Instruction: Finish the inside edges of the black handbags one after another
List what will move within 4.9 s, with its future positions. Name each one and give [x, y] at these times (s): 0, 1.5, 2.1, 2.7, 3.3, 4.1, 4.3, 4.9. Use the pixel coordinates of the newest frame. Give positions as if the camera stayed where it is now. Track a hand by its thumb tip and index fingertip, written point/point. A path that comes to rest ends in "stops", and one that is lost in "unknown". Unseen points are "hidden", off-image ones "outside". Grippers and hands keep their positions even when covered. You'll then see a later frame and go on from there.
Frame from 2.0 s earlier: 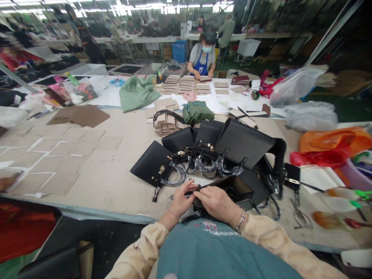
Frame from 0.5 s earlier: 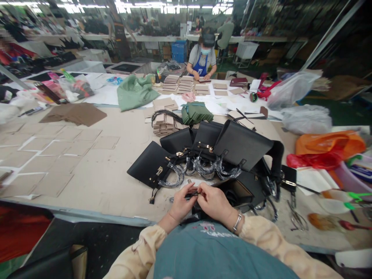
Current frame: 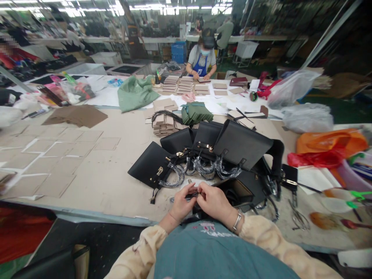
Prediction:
left hand: [195, 197]/[196, 184] [196, 197]/[197, 191] [196, 194]/[197, 194] [200, 195]/[202, 192] [199, 193]/[200, 193] [203, 192]/[205, 191] [202, 191]/[204, 191] [202, 189]/[202, 191]
right hand: [203, 195]/[200, 194] [202, 199]/[197, 197] [205, 197]/[199, 194] [206, 194]/[206, 195] [206, 191]/[208, 194] [207, 190]/[208, 194] [208, 194]/[211, 195] [212, 188]/[215, 192]

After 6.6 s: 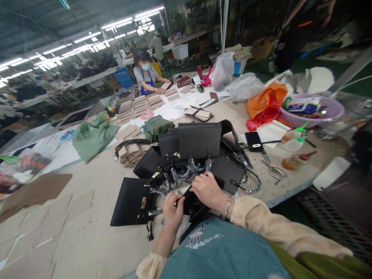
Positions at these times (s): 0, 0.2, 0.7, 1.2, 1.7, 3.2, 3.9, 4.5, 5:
left hand: [182, 197]/[183, 199] [183, 197]/[183, 200] [185, 191]/[185, 195] [184, 190]/[185, 194] [184, 190]/[184, 195] [178, 184]/[179, 189] [180, 187]/[179, 189] [181, 184]/[181, 187] [181, 178]/[182, 174]
right hand: [191, 188]/[196, 190] [191, 188]/[195, 189] [193, 188]/[197, 189] [195, 182]/[199, 183] [195, 181]/[198, 182] [189, 178]/[191, 177] [189, 177]/[191, 176] [189, 176]/[191, 176] [193, 175]/[195, 175]

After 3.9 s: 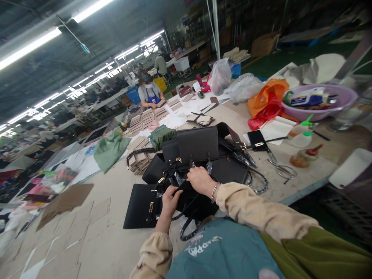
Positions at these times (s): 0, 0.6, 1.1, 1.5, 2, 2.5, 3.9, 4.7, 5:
open black handbag: [196, 202] [197, 200] [198, 198] [198, 198] [198, 198] [200, 198] [201, 196] stops
left hand: [181, 189]/[180, 192] [182, 187]/[182, 190] [182, 182]/[183, 178] [181, 182]/[183, 181] [182, 182]/[184, 185] [187, 180]/[187, 178] [188, 178]/[189, 182] [193, 176]/[193, 176] [192, 175]/[193, 177]
right hand: [187, 180]/[190, 179] [188, 179]/[190, 179] [191, 178]/[194, 177] [190, 176]/[192, 176] [191, 176]/[192, 175] [191, 175]/[194, 174] [195, 173]/[197, 172] [196, 172]/[198, 172] [198, 173]/[200, 174]

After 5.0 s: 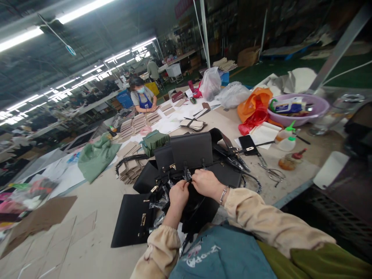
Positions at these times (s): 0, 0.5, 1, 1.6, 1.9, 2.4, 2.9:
left hand: [187, 183]/[188, 185] [188, 184]/[189, 188] [188, 185]/[189, 189] [181, 193]/[184, 193] [173, 198]/[176, 197] [173, 203]/[176, 201] [174, 205]/[177, 202]

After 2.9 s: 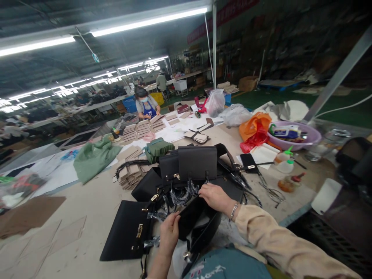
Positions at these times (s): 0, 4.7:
left hand: [178, 216]/[181, 213] [161, 226]/[163, 232]

